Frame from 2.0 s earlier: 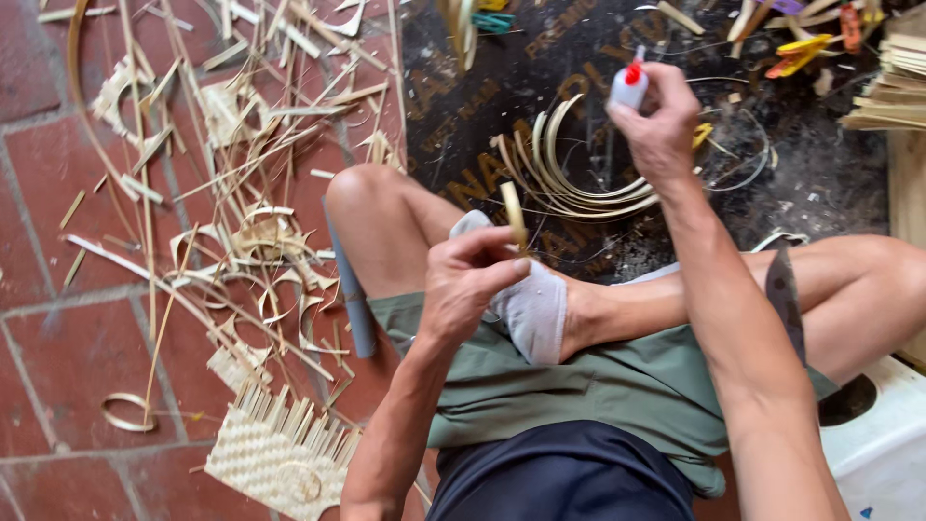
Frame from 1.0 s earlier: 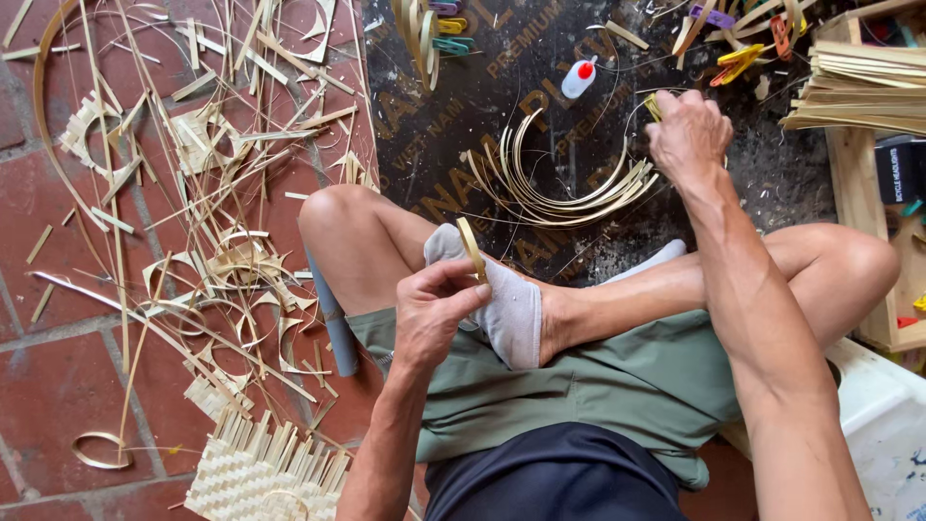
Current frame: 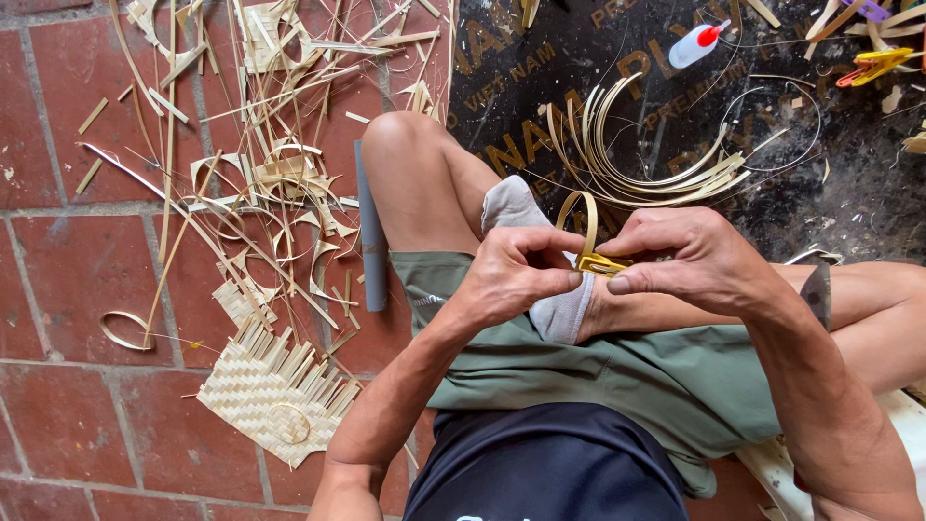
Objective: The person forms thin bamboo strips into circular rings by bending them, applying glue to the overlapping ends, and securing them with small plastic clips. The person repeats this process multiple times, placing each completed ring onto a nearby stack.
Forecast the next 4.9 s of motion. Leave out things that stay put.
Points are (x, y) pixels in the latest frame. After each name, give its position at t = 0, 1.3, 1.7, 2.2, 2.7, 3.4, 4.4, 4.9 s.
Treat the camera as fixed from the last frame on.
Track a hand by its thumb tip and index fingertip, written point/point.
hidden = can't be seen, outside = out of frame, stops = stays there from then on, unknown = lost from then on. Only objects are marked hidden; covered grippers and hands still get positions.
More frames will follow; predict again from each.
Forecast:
bamboo ring: (577, 229) (596, 292) (589, 294) (583, 268) (566, 205) (546, 8) (528, 18) (528, 18)
yellow plastic clip: (599, 263) (605, 222) (602, 217) (588, 199) (579, 148) outside outside outside
left hand: (577, 276)/(588, 250) (609, 255)/(616, 229) (611, 248)/(613, 221) (593, 229)/(600, 204) (563, 158)/(563, 137) (511, 89)/(506, 68) (538, 107)/(536, 89) (532, 112)/(532, 122)
right hand: (618, 289)/(605, 257) (631, 256)/(652, 267) (626, 254)/(644, 266) (614, 231)/(630, 239) (604, 164)/(611, 141) outside (643, 22)/(648, 13) (663, 182)/(666, 188)

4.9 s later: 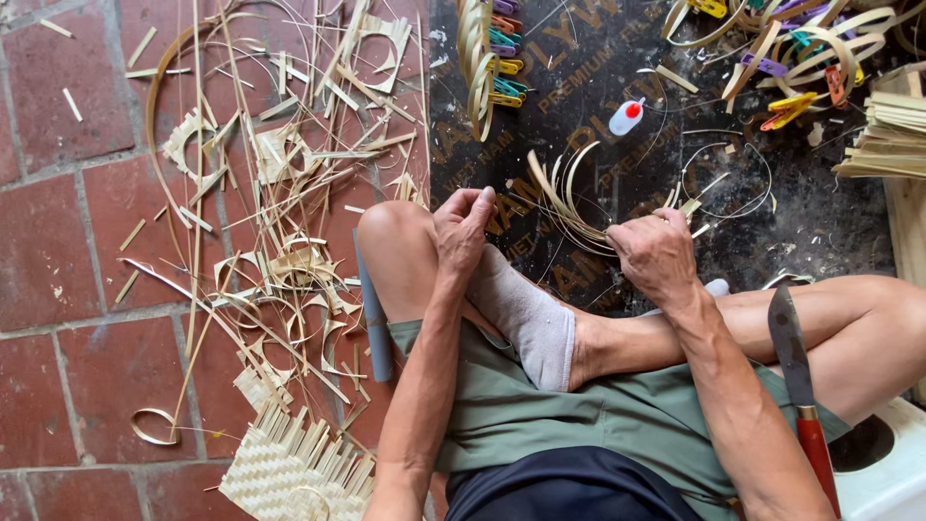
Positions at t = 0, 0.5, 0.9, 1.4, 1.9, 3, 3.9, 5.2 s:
thin curved bamboo strip: (579, 227) (537, 288) (543, 303) (537, 309) (519, 316) (541, 305) (551, 302) (523, 280)
left hand: (489, 193)/(492, 200) (471, 215)/(489, 209) (422, 269)/(431, 256) (445, 286)/(454, 281) (501, 327)/(508, 316) (516, 321)/(517, 314) (550, 335)/(552, 316) (532, 322)/(528, 299)
right hand: (611, 235)/(615, 240) (588, 311)/(583, 299) (634, 266)/(635, 247) (631, 261)/(608, 254) (534, 316)/(534, 307) (567, 294)/(579, 282) (559, 319)/(568, 305) (538, 313)/(560, 248)

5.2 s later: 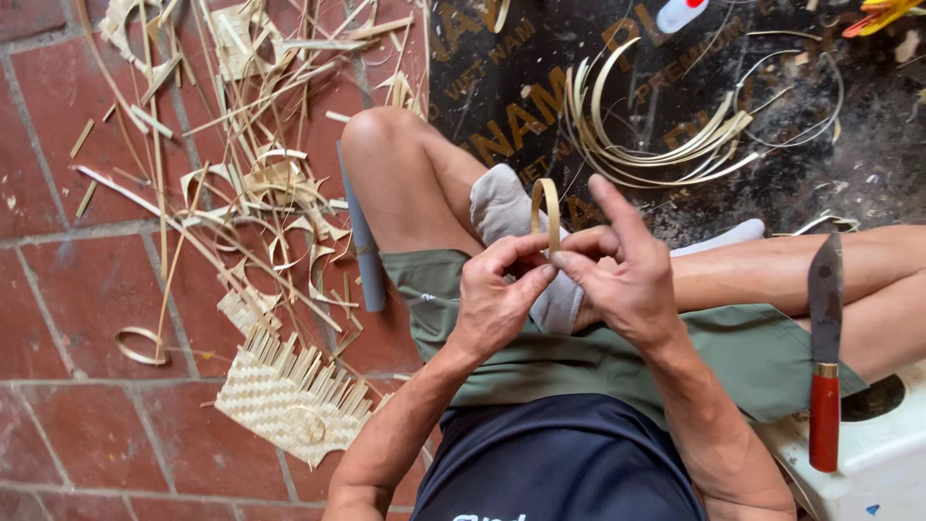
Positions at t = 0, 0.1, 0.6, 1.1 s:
thin curved bamboo strip: (546, 217) (549, 222) (560, 224) (562, 234)
right hand: (560, 258)/(595, 179) (560, 261)/(599, 189) (574, 262)/(601, 194) outside

